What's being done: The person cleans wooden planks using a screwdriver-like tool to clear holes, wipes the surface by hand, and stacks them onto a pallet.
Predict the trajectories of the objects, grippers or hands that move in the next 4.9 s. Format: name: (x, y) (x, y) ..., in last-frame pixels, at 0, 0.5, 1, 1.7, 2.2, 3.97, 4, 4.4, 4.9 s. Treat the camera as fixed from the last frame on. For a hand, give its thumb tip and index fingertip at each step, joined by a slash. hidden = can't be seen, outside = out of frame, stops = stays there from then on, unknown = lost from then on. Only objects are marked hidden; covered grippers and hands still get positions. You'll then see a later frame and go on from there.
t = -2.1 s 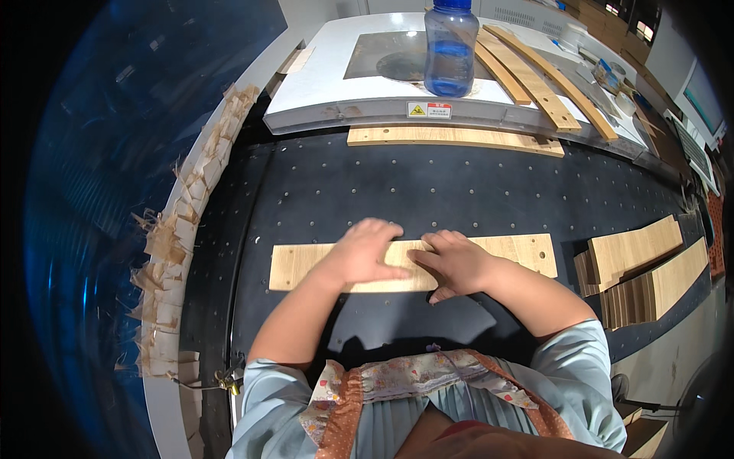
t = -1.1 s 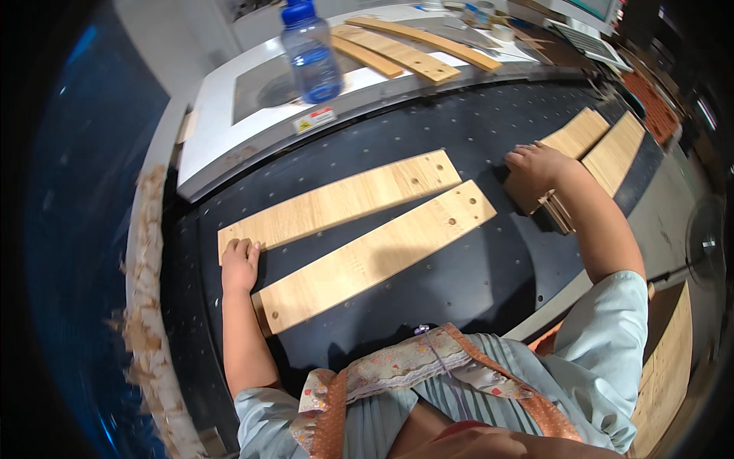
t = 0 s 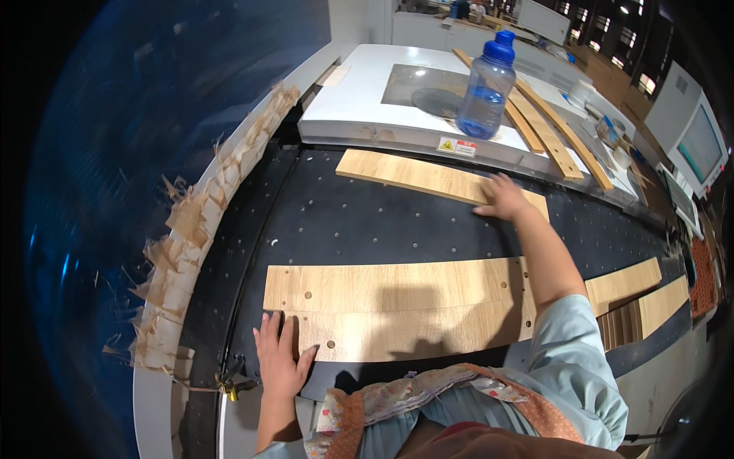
light wooden plank with drilled holes: (404, 286) (404, 286) (404, 286) (404, 286) (404, 286) (427, 213) (426, 213) (434, 202) (472, 186)
plain light wooden plank: (445, 180) (387, 166) (362, 154) (373, 147) (323, 238) stops
yellow air blow gun with long nozzle: (229, 390) (229, 390) (229, 390) (229, 390) (229, 390) (229, 390) (229, 390) (229, 382) (316, 399)
left hand: (313, 350)/(289, 321) (314, 368)/(299, 349) (321, 374)/(315, 355) (317, 378)/(307, 359) (305, 362)/(294, 344) (252, 396)/(227, 390) (250, 392)/(224, 386) (235, 366)/(224, 356) (311, 392)/(294, 379)
right hand: (476, 216)/(483, 182) (441, 186)/(441, 172) (421, 170)/(441, 162) (415, 169)/(435, 160) (377, 209)/(384, 193) (415, 215)/(412, 211) (414, 215)/(411, 212) (426, 200)/(423, 199) (477, 185)/(467, 176)

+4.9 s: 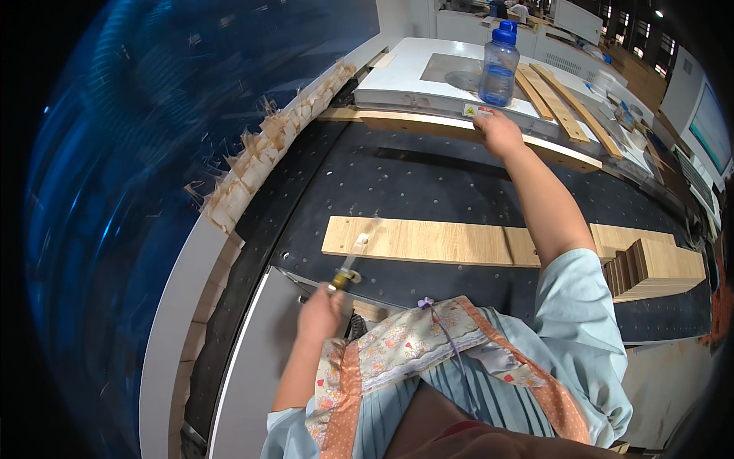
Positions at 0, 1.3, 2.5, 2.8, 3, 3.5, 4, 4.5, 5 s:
light wooden plank with drilled holes: (482, 133) (434, 168) (433, 167) (433, 167) (433, 167) (432, 167) (432, 167) (433, 168) (442, 170)
yellow air blow gun with long nozzle: (342, 279) (357, 238) (342, 225) (326, 226) (323, 227) (324, 227) (319, 207) (320, 209) (316, 230)
left hand: (338, 294)/(326, 285) (350, 254)/(335, 256) (334, 239)/(320, 243) (319, 240)/(305, 245) (317, 240)/(302, 243) (319, 241)/(304, 246) (314, 221)/(300, 227) (316, 224)/(302, 230) (316, 242)/(303, 245)
right hand: (487, 134)/(479, 127) (426, 175)/(426, 154) (421, 178)/(427, 155) (420, 177)/(426, 154) (421, 177)/(427, 154) (420, 177)/(426, 155) (420, 177)/(425, 155) (420, 178)/(426, 155) (436, 174)/(436, 159)

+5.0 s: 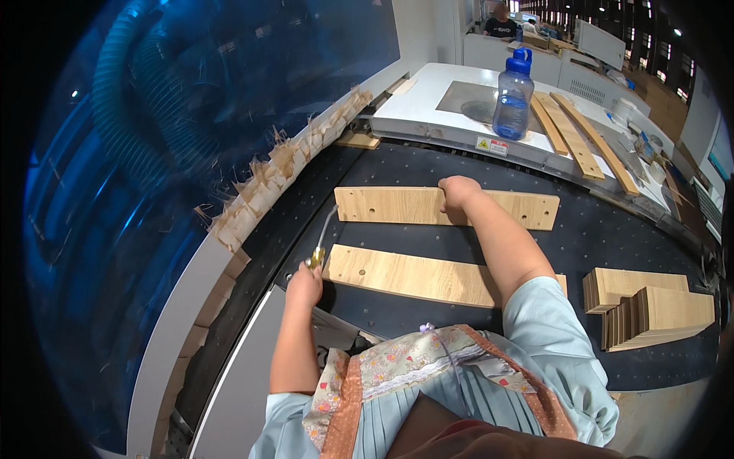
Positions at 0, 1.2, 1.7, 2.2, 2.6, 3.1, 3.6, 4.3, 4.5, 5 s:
light wooden plank with drilled holes: (448, 205) (512, 108) (495, 107) (497, 109) (498, 108) (497, 105) (499, 111) (488, 102) (487, 104) (479, 105)
yellow air blow gun with long nozzle: (315, 257) (389, 229) (390, 229) (382, 230) (387, 233) (388, 239) (396, 244) (401, 246) (401, 250) (304, 260)
left hand: (319, 266)/(308, 267) (384, 244)/(371, 241) (387, 241)/(373, 239) (380, 243)/(367, 244) (383, 245)/(371, 246) (386, 250)/(373, 251) (392, 256)/(378, 254) (397, 257)/(384, 255) (395, 262)/(382, 257) (305, 272)/(296, 270)
right hand: (443, 209)/(444, 194) (500, 125)/(508, 112) (494, 111)/(499, 103) (496, 112)/(501, 105) (494, 112)/(502, 104) (493, 112)/(501, 103) (496, 114)/(504, 106) (481, 110)/(490, 100) (469, 128)/(481, 116) (474, 135)/(480, 121)

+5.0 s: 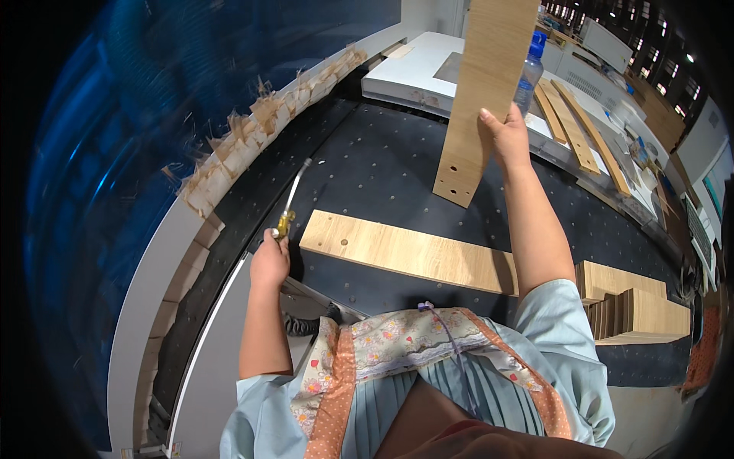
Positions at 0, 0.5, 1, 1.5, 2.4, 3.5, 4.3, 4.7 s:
light wooden plank with drilled holes: (427, 255) (427, 255) (427, 255) (427, 255) (479, 261) (483, 271) stops
light wooden plank with drilled holes: (491, 78) (507, 87) (522, 83) (572, 105) outside outside stops
yellow air blow gun with long nozzle: (282, 225) (250, 231) (254, 241) (256, 258) hidden hidden hidden hidden
left hand: (283, 238)/(273, 236) (256, 234)/(245, 228) (260, 248)/(250, 237) (262, 266)/(252, 251) (465, 293)/(497, 277) (471, 260)/(486, 233) (472, 261)/(485, 236) (465, 240)/(478, 217)
right hand: (481, 108)/(489, 94) (500, 118)/(506, 107) (507, 139)/(508, 133) (556, 152)/(555, 145) outside outside outside outside

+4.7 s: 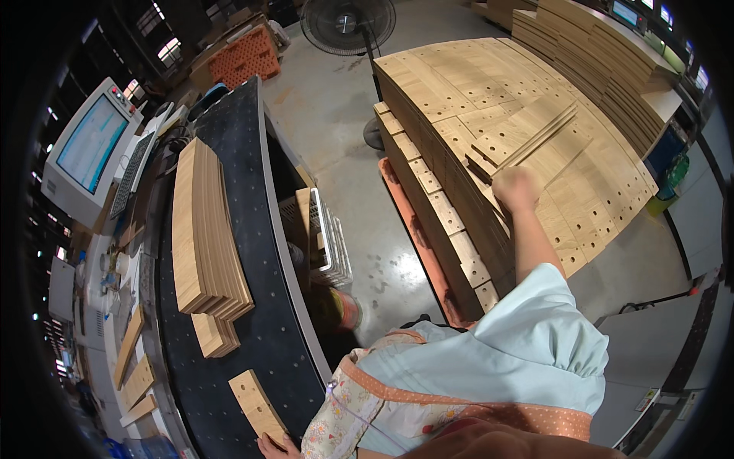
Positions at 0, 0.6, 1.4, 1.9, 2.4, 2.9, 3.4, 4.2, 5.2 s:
left hand: (279, 434)/(256, 434) (287, 434)/(262, 433) (299, 431)/(267, 431) (325, 458)/outside unknown
right hand: (494, 186)/(511, 173) (489, 197)/(506, 176) (303, 306)/(288, 304) (305, 372)/(287, 364) (304, 370)/(286, 362) (300, 374)/(281, 366) (299, 375)/(280, 366) (294, 376)/(279, 371) (296, 362)/(285, 366)

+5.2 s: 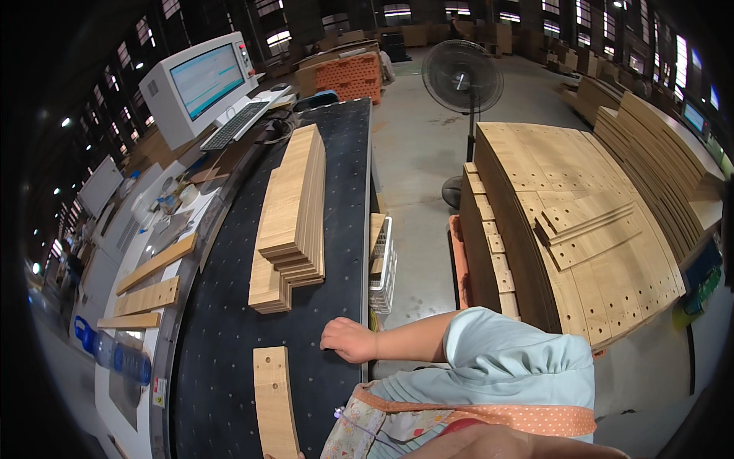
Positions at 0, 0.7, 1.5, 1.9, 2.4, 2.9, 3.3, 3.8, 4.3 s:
light wooden plank with drilled holes: (278, 436) (278, 436) (278, 436) (278, 436) (278, 436) (278, 436) (276, 441) (266, 452) (213, 453)
left hand: outside outside (303, 456)/outside outside (308, 457)/(268, 456) (308, 458)/(270, 457) outside outside outside
right hand: (334, 348)/(323, 348) (334, 349)/(324, 349) (337, 349)/(326, 349) (339, 347)/(327, 348) (341, 339)/(331, 342) (344, 339)/(332, 343) (304, 403)/(281, 398) (263, 451)/(246, 450) (216, 441)/(210, 446)

